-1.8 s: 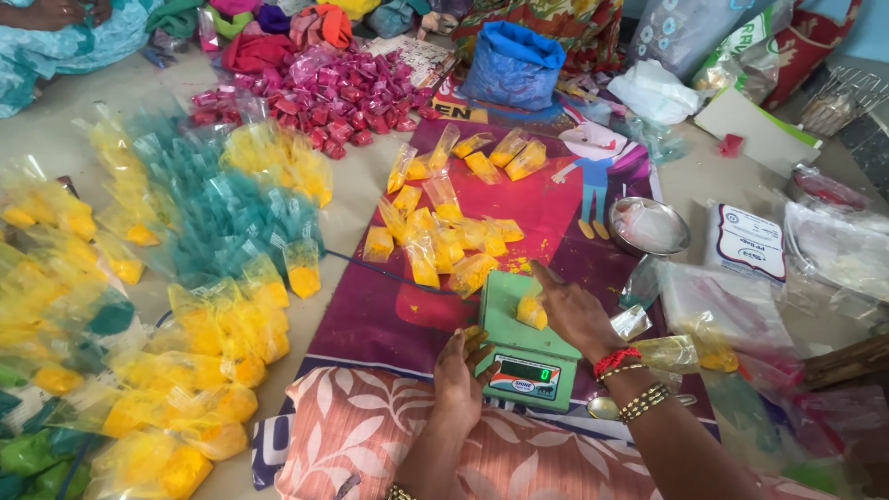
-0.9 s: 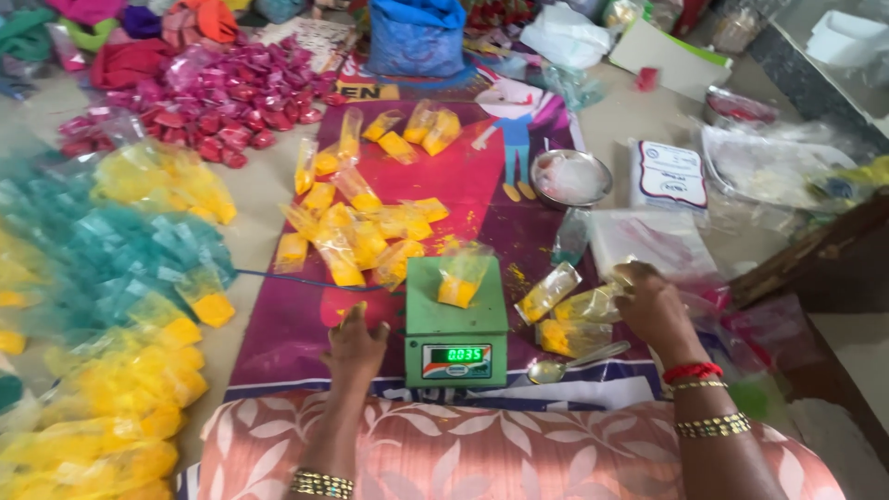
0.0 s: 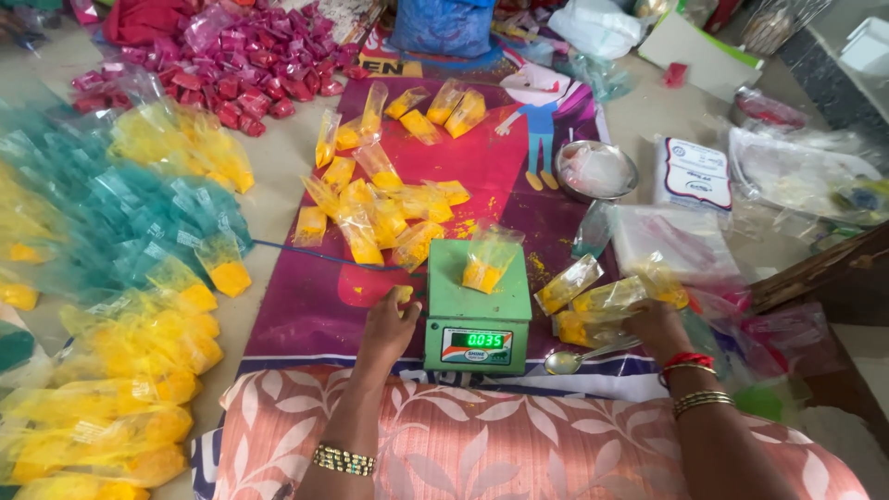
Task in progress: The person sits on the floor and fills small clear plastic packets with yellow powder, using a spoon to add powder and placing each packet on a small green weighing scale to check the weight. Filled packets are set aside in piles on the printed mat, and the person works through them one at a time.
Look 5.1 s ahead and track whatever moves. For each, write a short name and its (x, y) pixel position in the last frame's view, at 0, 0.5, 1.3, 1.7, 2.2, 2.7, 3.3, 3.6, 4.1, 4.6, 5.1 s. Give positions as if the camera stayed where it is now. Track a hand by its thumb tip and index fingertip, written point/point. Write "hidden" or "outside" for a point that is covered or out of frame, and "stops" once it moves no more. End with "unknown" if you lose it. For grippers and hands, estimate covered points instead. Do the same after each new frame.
open clear packet of yellow powder: (583, 329) (584, 318) (480, 336) (490, 338) (493, 334) (483, 322) (487, 327) (491, 329) (495, 335) (497, 341) (455, 314)
steel spoon: (589, 356) (589, 356) (589, 356) (589, 356) (573, 364) (583, 338) (576, 333) (543, 324) (544, 335) (538, 342) (570, 277)
left hand: (419, 302)/(409, 290) (442, 316)/(446, 308) (460, 317)/(484, 324) (462, 321)/(486, 321) (465, 315)/(485, 311) (453, 314)/(477, 311) (451, 313)/(471, 307) (455, 317)/(471, 307) (463, 317)/(471, 306) (464, 317)/(472, 308) (423, 311)/(435, 304)
right hand: (622, 322)/(629, 310) (613, 300)/(614, 289) (562, 287)/(555, 274) (613, 342)/(610, 338) (613, 366)/(607, 345) (621, 333)/(613, 333) (606, 354)/(597, 334) (557, 354)/(553, 331) (579, 354)/(572, 341) (567, 357)/(560, 344) (635, 298)/(624, 289)

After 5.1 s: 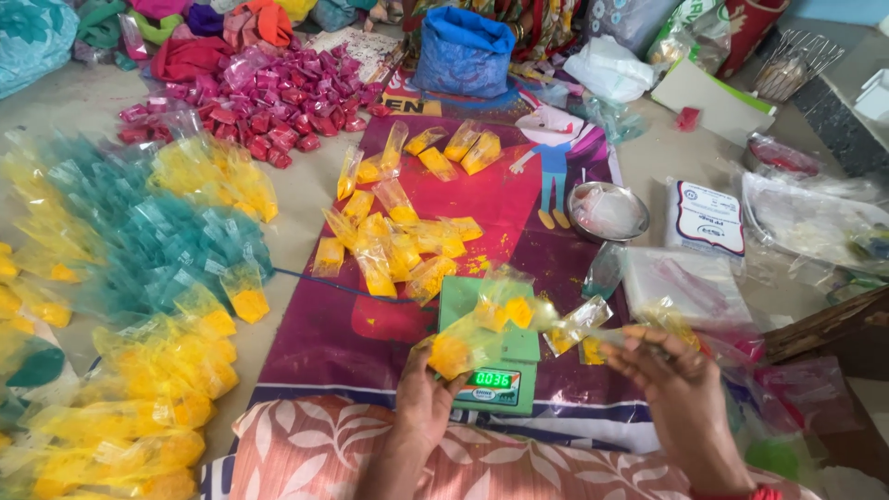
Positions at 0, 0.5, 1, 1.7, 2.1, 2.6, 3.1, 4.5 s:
open clear packet of yellow powder: (458, 349) (450, 339) (448, 335) (450, 338) (458, 344) (478, 355) (482, 362) (447, 332)
steel spoon: (572, 326) (554, 258) (527, 255) (629, 315) (687, 329) (618, 362) (522, 374) (537, 281)
left hand: (425, 345)/(438, 338) (413, 339)/(432, 332) (413, 338)/(434, 329) (417, 337)/(438, 331) (422, 339)/(444, 334) (442, 343)/(457, 339) (446, 347)/(458, 335) (409, 337)/(428, 328)
right hand: (641, 345)/(629, 335) (606, 267)/(598, 259) (585, 281)/(568, 268) (693, 350)/(690, 338) (735, 368)/(732, 353) (639, 385)/(634, 368) (549, 388)/(544, 368) (577, 309)/(556, 291)

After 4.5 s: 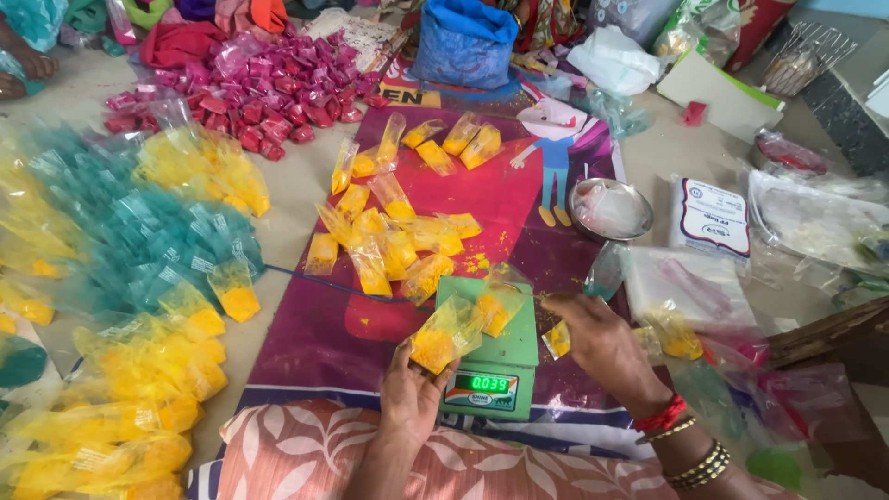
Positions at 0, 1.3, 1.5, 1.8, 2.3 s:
open clear packet of yellow powder: (443, 339) (629, 359) stops
steel spoon: (536, 294) (766, 310) (747, 314) (717, 322) (671, 332)
left hand: (404, 341)/(425, 332) (605, 400)/(598, 405) (591, 402)/(584, 390) (493, 338)/(490, 325) (457, 321)/(444, 295)
right hand: (579, 316)/(556, 297) (828, 369)/(829, 357) (817, 367)/(815, 355) (783, 355)/(782, 345) (721, 348)/(719, 331)

